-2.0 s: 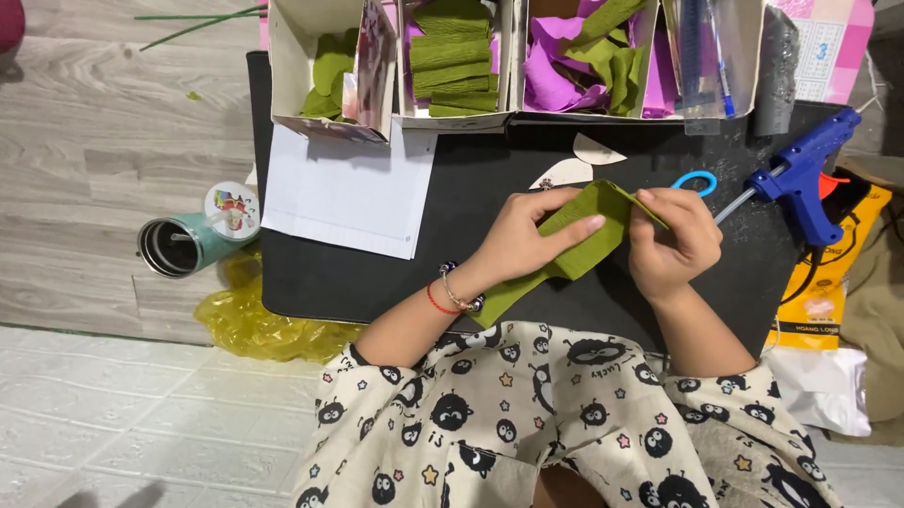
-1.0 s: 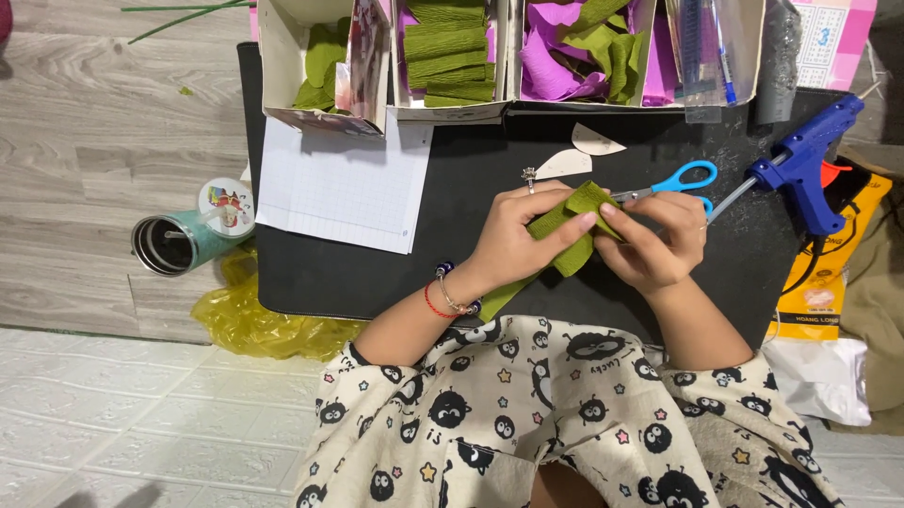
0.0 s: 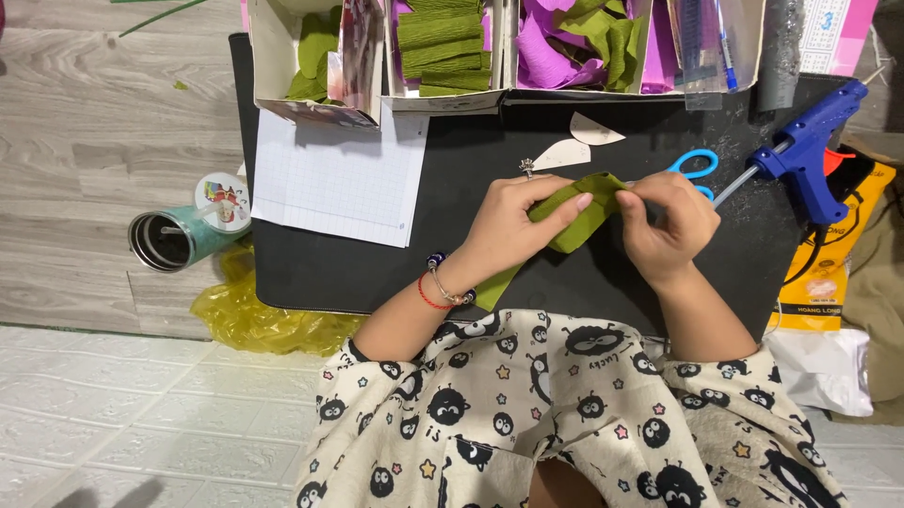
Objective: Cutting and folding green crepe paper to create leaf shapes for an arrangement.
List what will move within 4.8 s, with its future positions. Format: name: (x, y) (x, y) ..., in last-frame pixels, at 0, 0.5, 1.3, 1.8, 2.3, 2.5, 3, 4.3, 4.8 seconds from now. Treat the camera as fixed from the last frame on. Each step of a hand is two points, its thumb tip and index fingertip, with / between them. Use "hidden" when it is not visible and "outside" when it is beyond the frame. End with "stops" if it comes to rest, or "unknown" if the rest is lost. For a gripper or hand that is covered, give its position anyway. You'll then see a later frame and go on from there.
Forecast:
green crepe paper strip, folded: (583, 210) (576, 212) (575, 209) (567, 210) (570, 234) (561, 228) (566, 225) (501, 256) (348, 456)
left hand: (578, 201)/(583, 189) (578, 201)/(583, 192) (579, 211)/(589, 186) (565, 203)/(575, 175) (559, 224)/(597, 173) (567, 211)/(574, 192) (583, 212)/(579, 201) (516, 228)/(510, 222) outside
right hand: (620, 187)/(625, 190) (597, 219)/(603, 214) (589, 207)/(597, 200) (597, 197)/(598, 185) (594, 199)/(591, 209) (608, 180)/(598, 196) (616, 183)/(604, 199) (883, 248)/outside (884, 252)/outside

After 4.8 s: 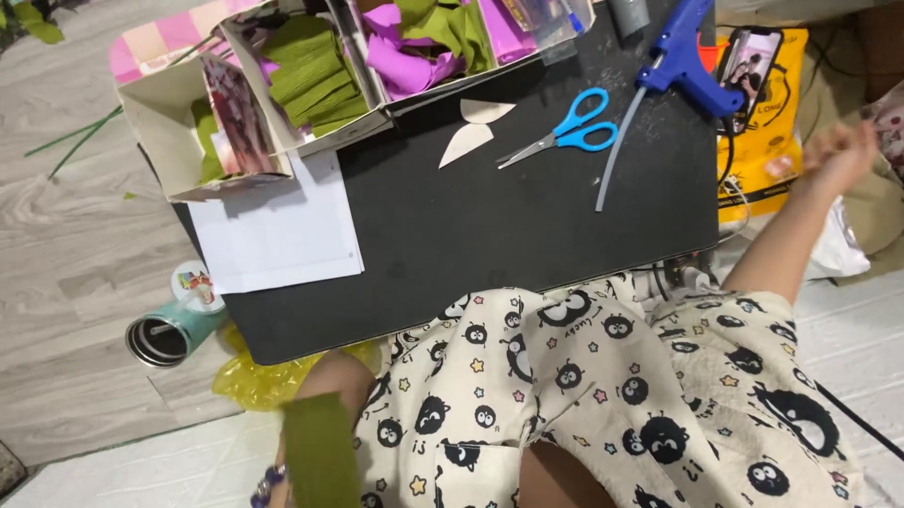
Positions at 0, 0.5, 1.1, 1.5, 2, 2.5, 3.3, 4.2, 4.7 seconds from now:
green crepe paper strip, folded: (319, 449) (356, 413) (450, 278) (456, 229) (405, 253) (449, 259) (494, 275) (504, 204) (482, 219)
shorter white half-leaf template: (484, 110) (484, 110) (484, 110) (549, 134) (489, 140) (489, 138) (490, 293) (508, 251) (499, 240)
left hand: outside (329, 472)/(343, 482) (447, 258)/(448, 267) (447, 224)/(445, 220) (397, 249)/(393, 245) (441, 249)/(439, 249) (499, 269)/(502, 253) (553, 261)/(532, 220) (518, 242)/(494, 213)
right hand: (838, 121)/(854, 99) (673, 115)/(668, 99) (511, 134)/(510, 117) (553, 155)/(557, 145) (693, 78)/(685, 95) (519, 140)/(532, 123) (532, 265)/(542, 259) (545, 228)/(573, 228) (533, 224)/(556, 225)

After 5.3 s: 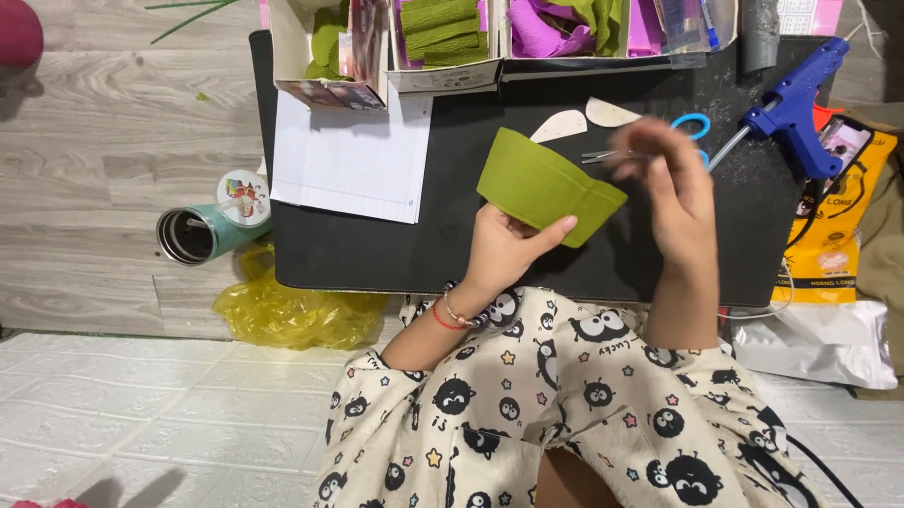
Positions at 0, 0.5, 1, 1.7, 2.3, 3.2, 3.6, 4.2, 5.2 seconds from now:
green crepe paper strip, folded: (551, 188) (587, 179) (587, 174) (572, 169) (571, 175) (581, 178) (579, 179) (576, 179) (566, 180)
blue-handled scissors: (643, 151) (643, 151) (643, 151) (712, 141) (620, 236) (587, 253) stops
left hand: (570, 228)/(554, 198) (571, 225)/(560, 174) (555, 204)/(551, 191) (542, 183)/(543, 153) (554, 183)/(556, 148) (573, 188)/(574, 157) (570, 188)/(572, 160) stops
right hand: (656, 159)/(635, 127) (609, 204)/(608, 203) (627, 200)/(627, 195) (729, 176)/(748, 156) (634, 291)/(580, 247) (582, 287)/(568, 263) (583, 283)/(571, 262) (584, 280)/(573, 264) (572, 277)/(575, 273)

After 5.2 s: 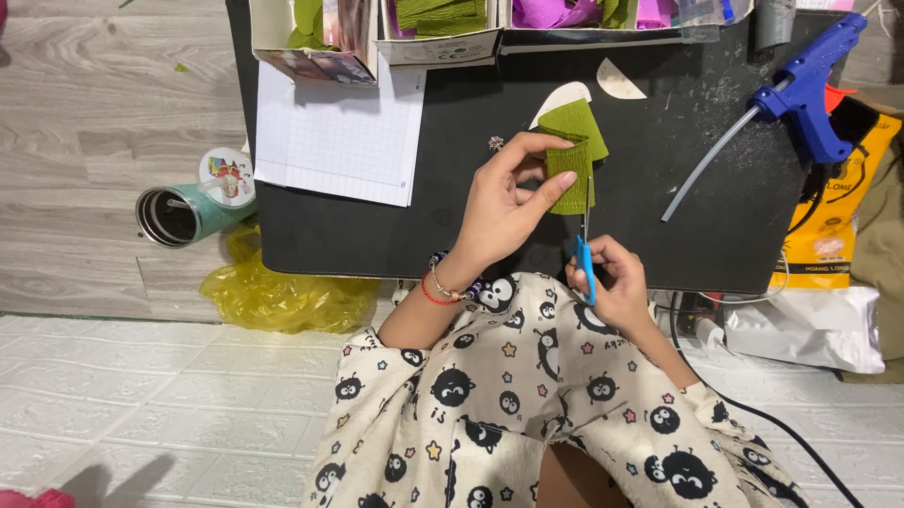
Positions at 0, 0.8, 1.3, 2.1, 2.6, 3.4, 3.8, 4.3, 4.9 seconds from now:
green crepe paper strip, folded: (569, 169) (569, 180) (571, 187) (507, 179) (422, 185) (368, 193) (343, 186) (467, 177) (595, 174)
green crepe paper offcut: hidden hidden hidden (542, 140) (542, 140) outside outside stops
blue-handled scissors: (585, 243) (585, 239) (587, 238) (665, 163) (697, 166) stops
left hand: (571, 174)/(570, 145) (573, 183)/(572, 152) (574, 192)/(574, 158) (506, 178)/(495, 144) (421, 186)/(405, 162) (365, 194)/(345, 170) (341, 192)/(321, 165) (458, 186)/(411, 120) (402, 312)/(392, 314)
right hand: (571, 270)/(574, 265) (571, 266)/(575, 265) (574, 265)/(576, 261) (656, 200)/(672, 192) (718, 165)/(747, 153) outside (556, 70)/(545, 47) (482, 188)/(491, 184) (599, 180)/(605, 181)

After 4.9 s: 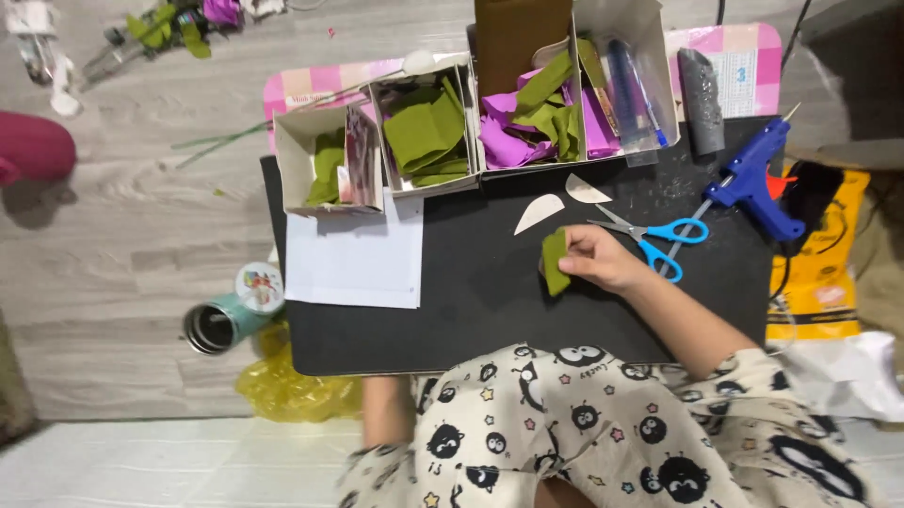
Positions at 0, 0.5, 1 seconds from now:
green crepe paper strip, folded: (555, 261) (581, 292) (560, 267)
left hand: (421, 389)/(412, 393) (393, 316)/(385, 315) (429, 391)/(418, 386)
right hand: (559, 266)/(564, 266) (581, 290)/(585, 290) (564, 267)/(571, 270)

